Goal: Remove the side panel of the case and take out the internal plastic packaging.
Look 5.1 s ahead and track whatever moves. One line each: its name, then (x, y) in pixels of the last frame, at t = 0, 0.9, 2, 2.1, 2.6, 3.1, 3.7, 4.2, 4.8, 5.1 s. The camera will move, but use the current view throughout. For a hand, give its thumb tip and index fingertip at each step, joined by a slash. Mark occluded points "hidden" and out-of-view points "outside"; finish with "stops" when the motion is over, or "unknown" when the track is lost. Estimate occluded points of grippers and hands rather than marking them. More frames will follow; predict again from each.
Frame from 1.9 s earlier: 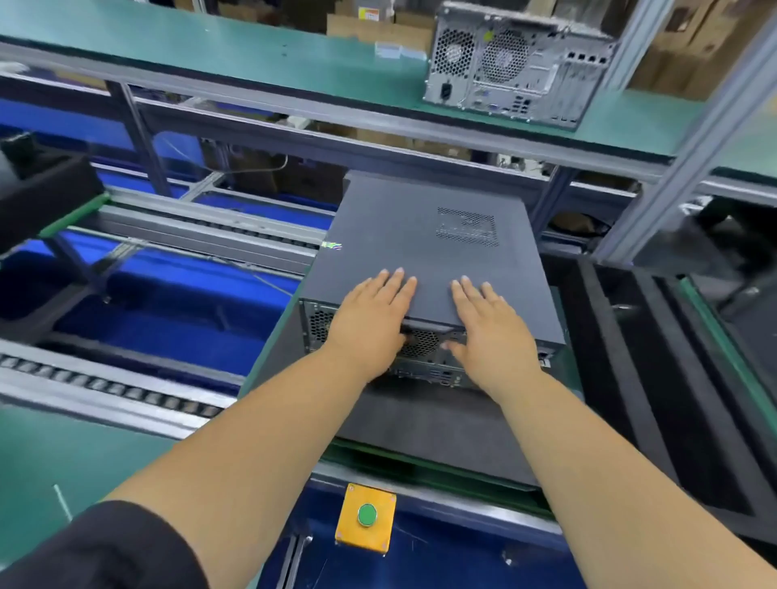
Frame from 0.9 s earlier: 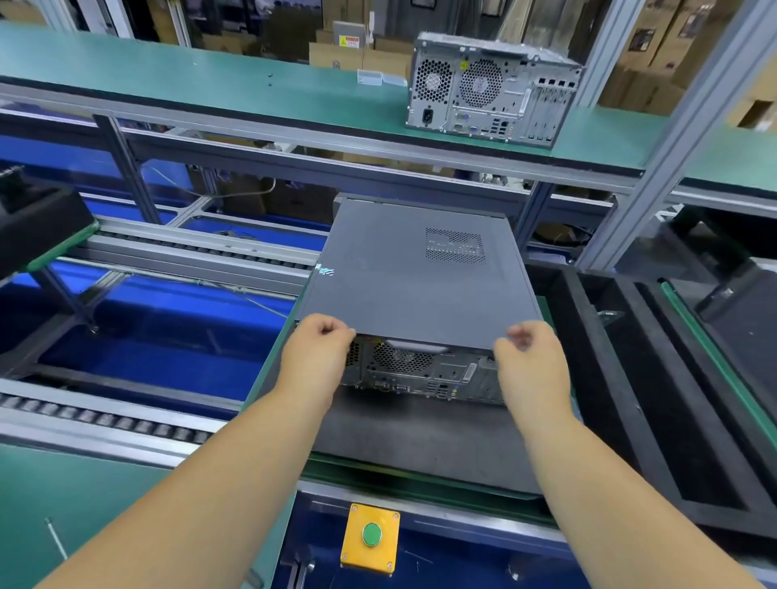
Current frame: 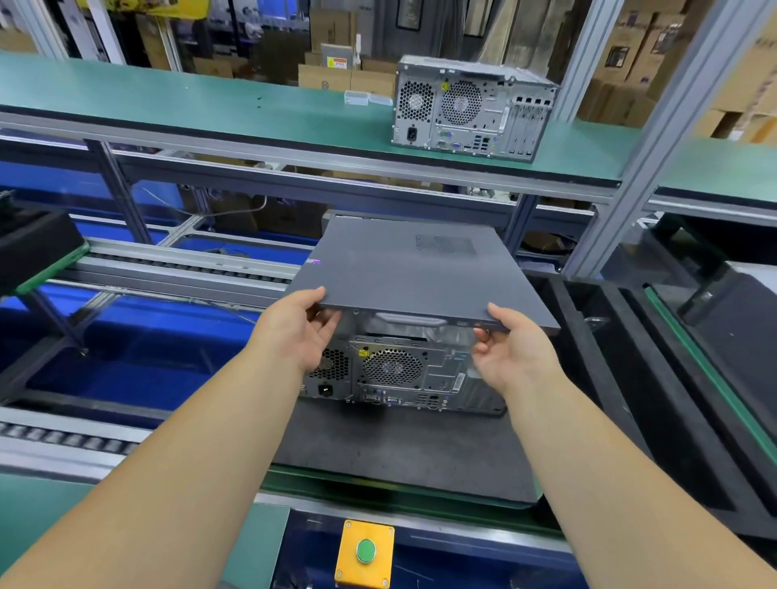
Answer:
dark gray side panel: (419, 270) (654, 266) (759, 327) (756, 325) (699, 336) stops
translucent plastic air-cushion packaging: hidden (393, 309) (393, 309) (393, 309) (393, 309) (393, 309) (393, 309) (415, 304) (426, 317) (438, 303)
left hand: (328, 293)/(324, 286) (631, 321)/(625, 304) (709, 337)/(673, 337) (710, 333)/(674, 334) (704, 325)/(682, 323) (698, 314)/(676, 313) (534, 263)/(543, 254) (373, 294)/(370, 274) (385, 279)/(379, 267) (416, 287)/(409, 243)
right hand: (479, 310)/(484, 304) outside outside outside outside outside (595, 285)/(586, 270) (399, 328)/(402, 303) (418, 288)/(431, 293) (430, 251)/(430, 263)

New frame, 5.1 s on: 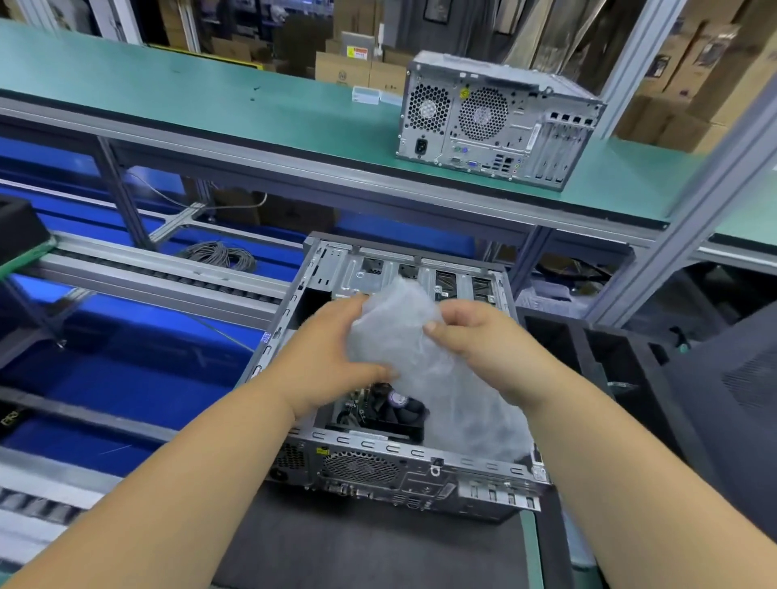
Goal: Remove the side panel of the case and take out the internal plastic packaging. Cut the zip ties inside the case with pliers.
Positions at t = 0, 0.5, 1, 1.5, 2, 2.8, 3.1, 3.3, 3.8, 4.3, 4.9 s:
translucent plastic air-cushion packaging: (431, 370) (421, 288) (366, 353) (201, 565) outside outside outside outside stops
yellow and black screwdriver: hidden hidden hidden hidden hidden outside outside outside outside outside (142, 541)
left hand: (399, 372)/(395, 308) (348, 273)/(345, 263) (303, 379)/(283, 358) outside outside unknown
right hand: (421, 324)/(421, 339) (539, 287)/(522, 273) (478, 364)/(438, 327) outside/(248, 555) outside outside outside outside outside outside (286, 529)/(271, 539)

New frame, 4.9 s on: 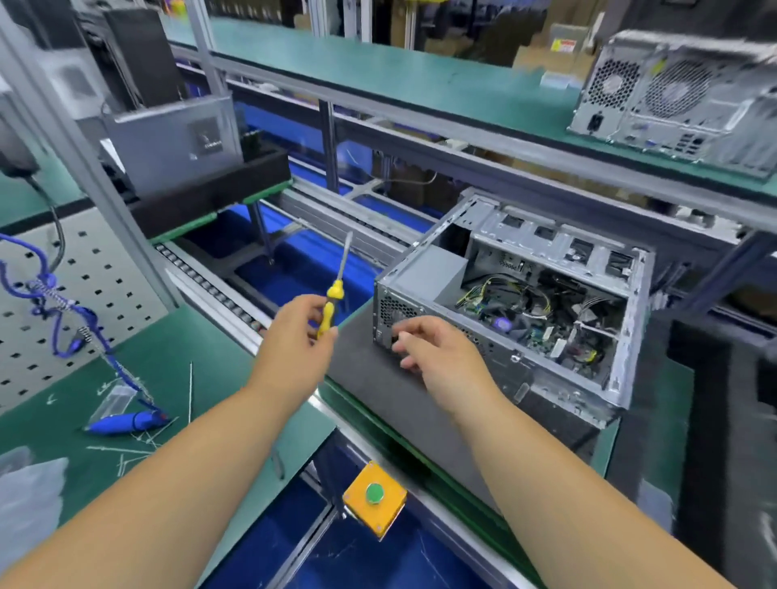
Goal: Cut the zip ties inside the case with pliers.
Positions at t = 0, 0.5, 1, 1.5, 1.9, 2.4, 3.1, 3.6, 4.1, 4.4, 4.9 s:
yellow and black screwdriver: (330, 306) (621, 334) (647, 454) (606, 457) (601, 464) stops
gray-handled cutting pliers: (278, 464) (278, 464) (278, 464) (278, 464) (278, 464) (278, 464) (278, 464) (278, 464) (278, 464) (254, 443) (248, 432)
left hand: (333, 327)/(333, 306) (604, 367)/(595, 327) (607, 347)/(626, 336) (562, 314)/(579, 309) (517, 280)/(528, 278) (544, 280)/(550, 278) (592, 296)/(583, 301) (491, 246)/(500, 243) (284, 319)/(287, 319) (246, 401)/(239, 396) (221, 440)/(222, 437)
right hand: (402, 333)/(393, 331) (607, 328)/(601, 339) (648, 449)/(649, 461) (608, 458)/(611, 467) (639, 439)/(631, 439) (606, 296)/(609, 292) (619, 313)/(619, 286) (575, 266)/(565, 249) (420, 261)/(405, 255) (380, 277)/(362, 271) (374, 287)/(355, 281)

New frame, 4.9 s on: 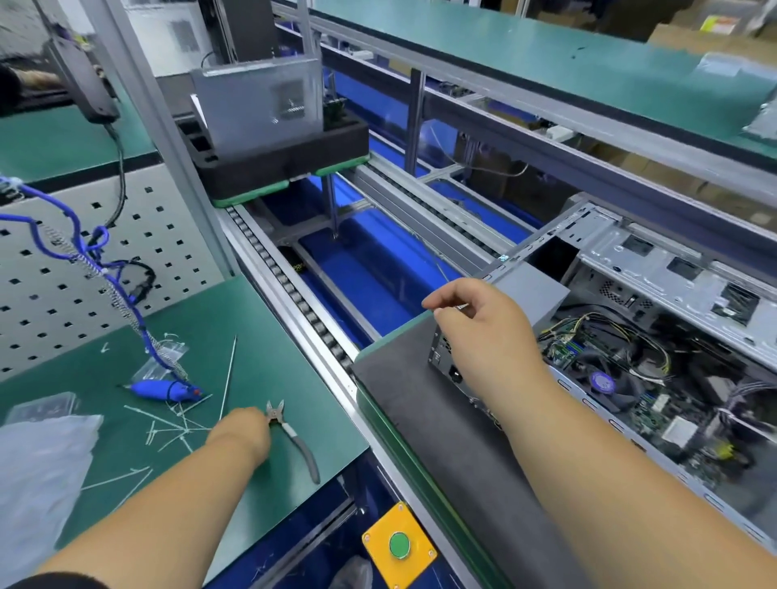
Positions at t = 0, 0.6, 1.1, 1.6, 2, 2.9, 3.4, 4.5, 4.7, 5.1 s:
gray-handled cutting pliers: (279, 421) (377, 224) (757, 221) outside outside outside outside outside stops
white zip tie: (745, 426) (745, 426) (745, 426) (745, 426) (760, 431) (732, 411) stops
black internal cable bundle: (728, 407) (728, 407) (728, 407) (728, 407) (726, 414) (706, 421) stops
left hand: (247, 433)/(250, 428) (348, 247)/(345, 265) (678, 280)/(679, 273) (769, 329)/outside (722, 427)/(721, 432) (703, 404)/(712, 404) (704, 403)/(716, 412) (709, 410)/(712, 413) (710, 408)/(709, 413) (709, 400)/(705, 417)
right hand: (448, 313)/(425, 303) (498, 292)/(490, 277) (620, 301)/(738, 222) outside outside outside outside outside outside outside

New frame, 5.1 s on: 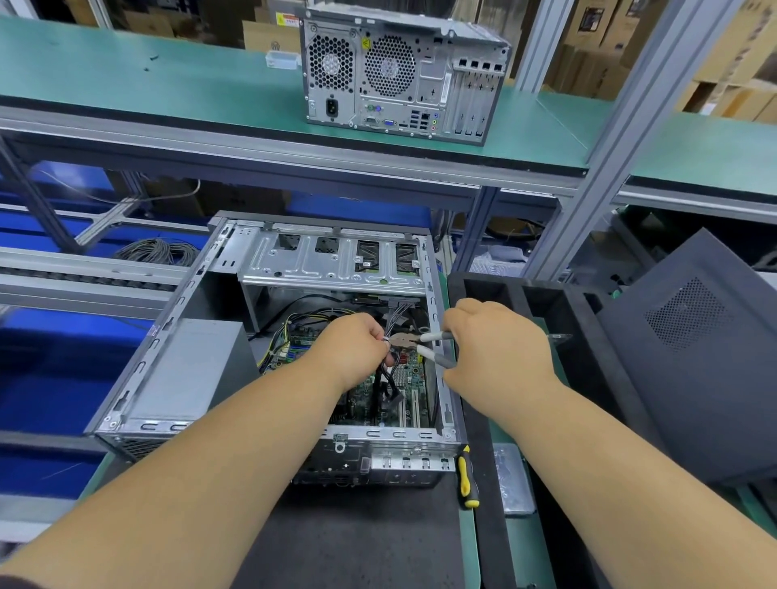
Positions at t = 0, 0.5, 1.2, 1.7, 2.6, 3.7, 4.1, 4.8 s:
gray-handled cutting pliers: (420, 344) (418, 341) (424, 327) (423, 288) (662, 340) (348, 285) outside outside
white zip tie: (390, 341) (414, 353) (411, 358) (412, 363) (588, 385) hidden hidden hidden
black internal cable bundle: (387, 357) (387, 343) (383, 341) (390, 338) stops
left hand: (379, 341)/(384, 355) (375, 337)/(372, 338) (374, 335)/(382, 348) (370, 348)/(379, 359) (539, 322)/(531, 336) (265, 311)/(283, 310) outside outside
right hand: (441, 354)/(444, 332) (445, 350)/(441, 329) (444, 345)/(452, 312) (419, 318)/(431, 303) (641, 355)/(646, 356) (400, 289)/(368, 301) (88, 372)/(48, 392) outside

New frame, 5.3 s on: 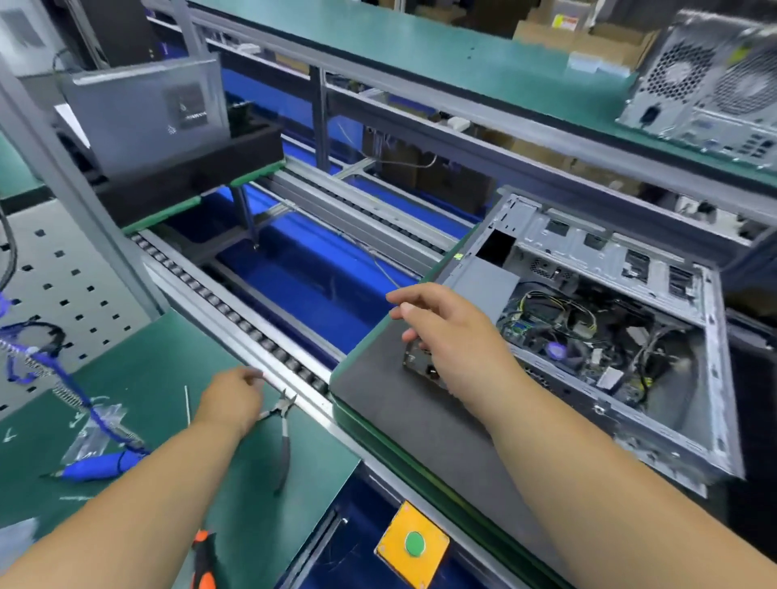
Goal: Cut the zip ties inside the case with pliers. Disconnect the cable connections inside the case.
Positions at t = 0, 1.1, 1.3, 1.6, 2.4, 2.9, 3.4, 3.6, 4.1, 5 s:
gray-handled cutting pliers: (282, 413) (282, 413) (288, 419) (285, 417) (306, 537) hidden hidden hidden hidden hidden
black internal cable bundle: (647, 350) (647, 350) (647, 350) (647, 350) (647, 350) (647, 350) (647, 346) (634, 345) (632, 354) (632, 359)
left hand: (253, 385)/(262, 374) (332, 328)/(332, 319) (298, 417)/(267, 401) (294, 420)/(264, 403) (393, 290)/(392, 283) (645, 329)/(663, 330) (637, 319)/(637, 324) (651, 322)/(651, 332) (657, 323)/(656, 332) (662, 330)/(653, 344)
right hand: (403, 302)/(387, 296) (538, 321)/(521, 316) (466, 321)/(449, 317) (434, 324)/(414, 318) (545, 307)/(529, 303) outside/(776, 363) (714, 338)/(701, 327) (683, 343)/(659, 323) (664, 332)/(667, 334) (672, 334)/(669, 344)

